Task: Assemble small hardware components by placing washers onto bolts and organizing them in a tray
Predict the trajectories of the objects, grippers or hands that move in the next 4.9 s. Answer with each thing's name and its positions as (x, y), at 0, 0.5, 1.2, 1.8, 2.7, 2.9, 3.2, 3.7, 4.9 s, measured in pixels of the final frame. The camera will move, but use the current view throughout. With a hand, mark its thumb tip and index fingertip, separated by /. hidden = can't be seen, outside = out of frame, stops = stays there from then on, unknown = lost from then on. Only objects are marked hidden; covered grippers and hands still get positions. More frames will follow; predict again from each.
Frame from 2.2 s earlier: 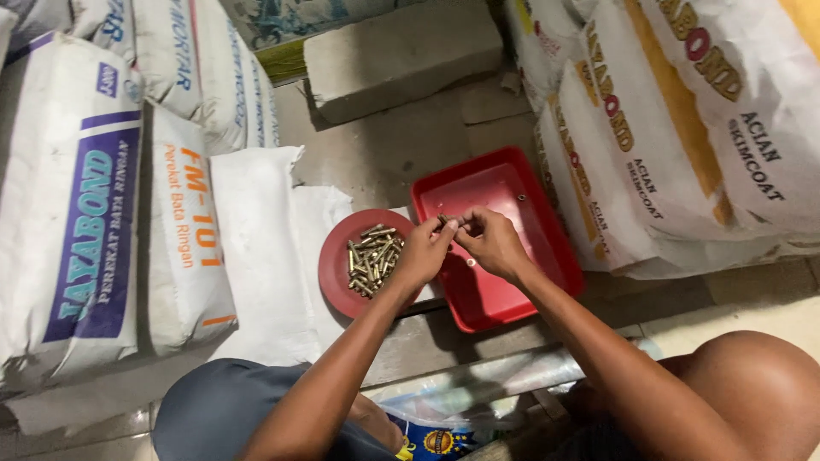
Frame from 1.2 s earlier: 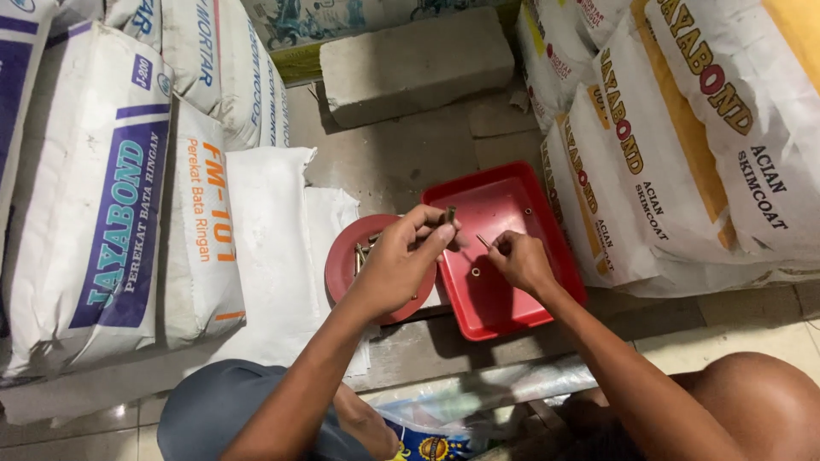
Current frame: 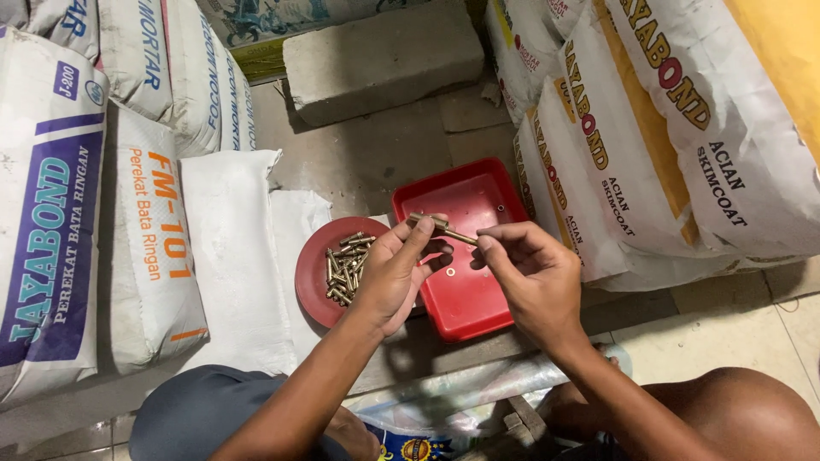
metal anchor sleeve: (427, 222) (436, 222) (445, 225) (417, 225) (438, 235) (438, 235) (434, 238) (445, 230) (439, 225)
threaded metal bolt: (461, 237) (465, 233) (459, 238) (427, 233) (441, 232) (441, 232) (436, 234) (449, 223) (444, 218)
flat metal washer: (450, 271) (450, 271) (450, 271) (450, 271) (450, 271) (450, 262) (451, 264) (465, 208) (444, 216)
left hand: (427, 219)/(445, 217) (442, 222)/(454, 220) (458, 231)/(467, 239) (434, 237)/(436, 229) (439, 249)/(440, 232) (438, 248)/(438, 232) (434, 252)/(434, 236) (442, 246)/(443, 228) (440, 241)/(445, 224)
right hand: (484, 240)/(480, 232) (487, 235)/(482, 231) (466, 245)/(472, 226) (452, 230)/(449, 226) (455, 270)/(457, 263) (452, 270)/(453, 261) (453, 270)/(453, 262) (471, 208)/(474, 194) (505, 183)/(509, 178)

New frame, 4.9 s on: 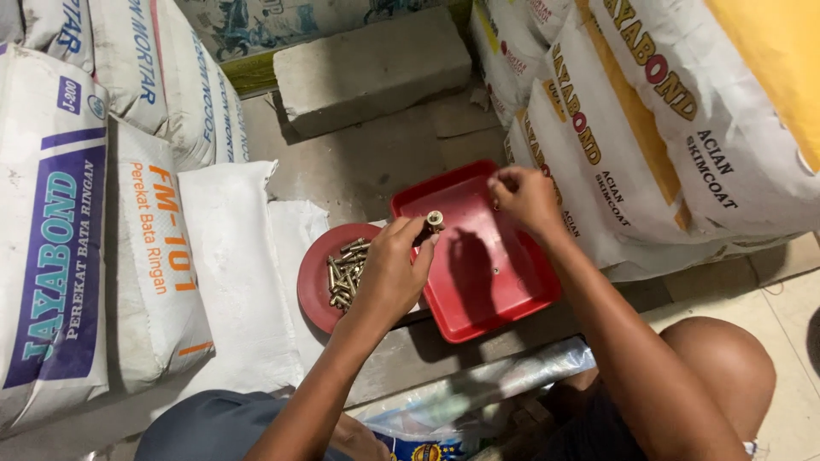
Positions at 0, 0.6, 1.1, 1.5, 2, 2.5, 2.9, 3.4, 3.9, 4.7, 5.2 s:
metal anchor sleeve: (429, 228) (438, 238) (443, 237) (450, 242) (463, 250) (465, 246) (467, 246) (468, 248) (473, 251) (479, 255) (482, 257)
threaded metal bolt: (434, 220) (446, 235) (452, 231) (459, 233) (468, 247) (468, 243) (470, 244) (473, 245) (478, 246) (485, 250) (488, 253)
flat metal washer: (434, 218) (445, 232) (454, 234) (464, 241) (489, 250) (492, 246) (495, 247) (498, 246) (505, 247) (511, 254) (517, 258)
small hex nut: (496, 205) (491, 210) (488, 213) (495, 238) (516, 252) (534, 251) (530, 247) (534, 253) (545, 254) (516, 250) (545, 262)
left hand: (432, 243)/(435, 227) (432, 255)/(443, 235) (434, 250)/(445, 233) (441, 256)/(453, 239) (460, 263)/(468, 250) (458, 258)/(465, 244) (461, 256)/(467, 245) (463, 261)/(473, 249) (467, 263)/(473, 252) (468, 268)/(477, 256) (468, 268)/(479, 257)
right hand: (491, 185)/(494, 181) (507, 212)/(503, 207) (483, 214)/(482, 205) (489, 230)/(491, 200) (486, 247)/(489, 222) (493, 239)/(490, 228) (488, 239)/(491, 235) (495, 244)/(490, 227) (505, 242)/(491, 215) (516, 234)/(505, 219) (506, 254)/(499, 245)

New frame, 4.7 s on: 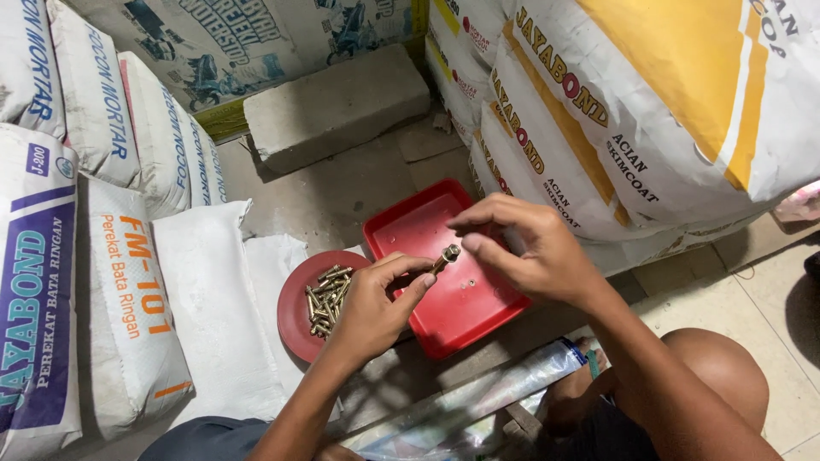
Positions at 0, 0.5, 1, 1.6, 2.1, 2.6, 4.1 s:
metal anchor sleeve: (439, 264) (442, 265) (441, 265) (443, 265) (444, 267) (442, 264) (439, 293)
threaded metal bolt: (445, 259) (447, 261) (446, 262) (448, 261) (449, 264) (447, 263) (448, 294)
flat metal washer: (450, 255) (454, 257) (454, 257) (455, 257) (455, 260) (455, 260) (460, 293)
small hex nut: (452, 251) (458, 254) (458, 255) (458, 255) (459, 258) (460, 259) (467, 293)
left hand: (430, 277)/(438, 265) (430, 277)/(440, 266) (430, 277)/(437, 265) (430, 279)/(438, 266) (429, 279)/(439, 267) (429, 274)/(438, 264) (424, 305)/(422, 283)
right hand: (464, 239)/(453, 227) (457, 258)/(450, 251) (468, 238)/(484, 253) (464, 263)/(458, 247) (464, 249)/(459, 242) (461, 269)/(451, 252) (469, 306)/(464, 283)

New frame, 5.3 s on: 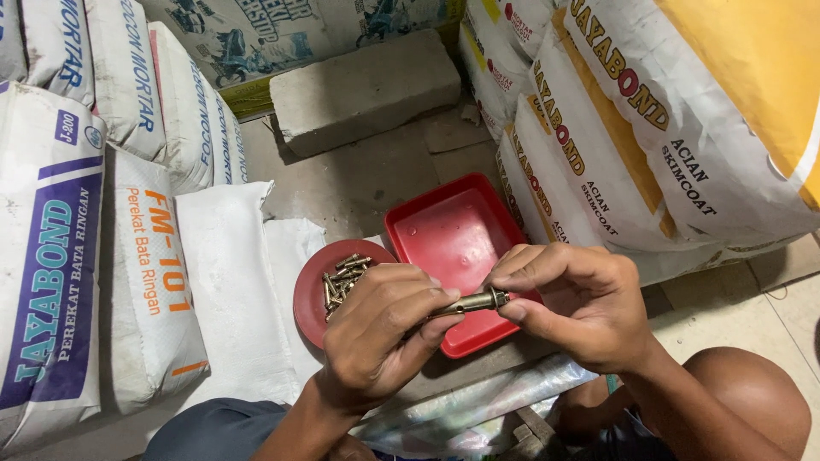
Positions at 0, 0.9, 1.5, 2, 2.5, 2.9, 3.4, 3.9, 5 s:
metal anchor sleeve: (469, 303) (458, 284) (457, 284) (459, 279) (457, 277) (458, 276) (457, 276) (458, 277) (453, 266)
threaded metal bolt: (479, 301) (463, 284) (464, 282) (464, 277) (462, 275) (462, 275) (463, 273) (463, 276) (457, 265)
flat metal washer: (493, 298) (475, 286) (467, 280) (467, 275) (465, 274) (466, 273) (464, 272) (466, 275) (459, 263)
small hex nut: (501, 298) (483, 287) (472, 279) (472, 273) (470, 272) (471, 271) (472, 270) (471, 274) (466, 263)
left hand: (454, 321)/(447, 295) (462, 295)/(466, 271) (455, 284)/(447, 317) (454, 282)/(449, 313) (454, 281)/(443, 309) (454, 281)/(448, 307) (452, 280)/(439, 306) (455, 282)/(445, 310) (449, 263)/(454, 294)
right hand: (509, 310)/(509, 293) (471, 273)/(499, 309) (481, 281)/(477, 266) (476, 282)/(471, 272) (478, 279)/(472, 265) (476, 280)/(466, 268) (477, 282)/(463, 265) (482, 279)/(472, 259) (467, 269)/(461, 253)

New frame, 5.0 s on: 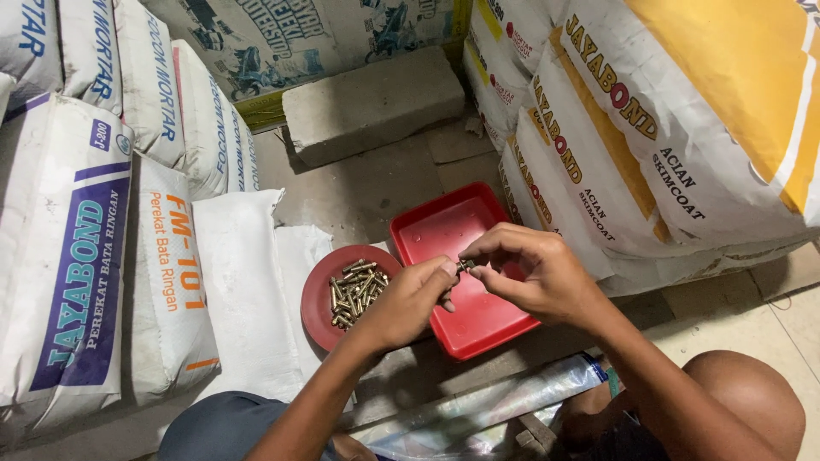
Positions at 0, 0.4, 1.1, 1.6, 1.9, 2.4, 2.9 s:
flat metal washer: (463, 265) (459, 267) (456, 260) (453, 256) (456, 257) (482, 252) hidden
left hand: (453, 264)/(457, 294) (453, 266)/(450, 290) (449, 261)/(445, 281) (449, 255)/(445, 276) (447, 261)/(449, 279) (439, 255)/(441, 280) (444, 262)/(452, 271)
right hand: (470, 269)/(464, 254) (469, 268)/(462, 258) (469, 262)/(459, 250) (472, 252)/(466, 237) (464, 260)/(452, 249) (475, 265)/(474, 253) (460, 261)/(452, 250)

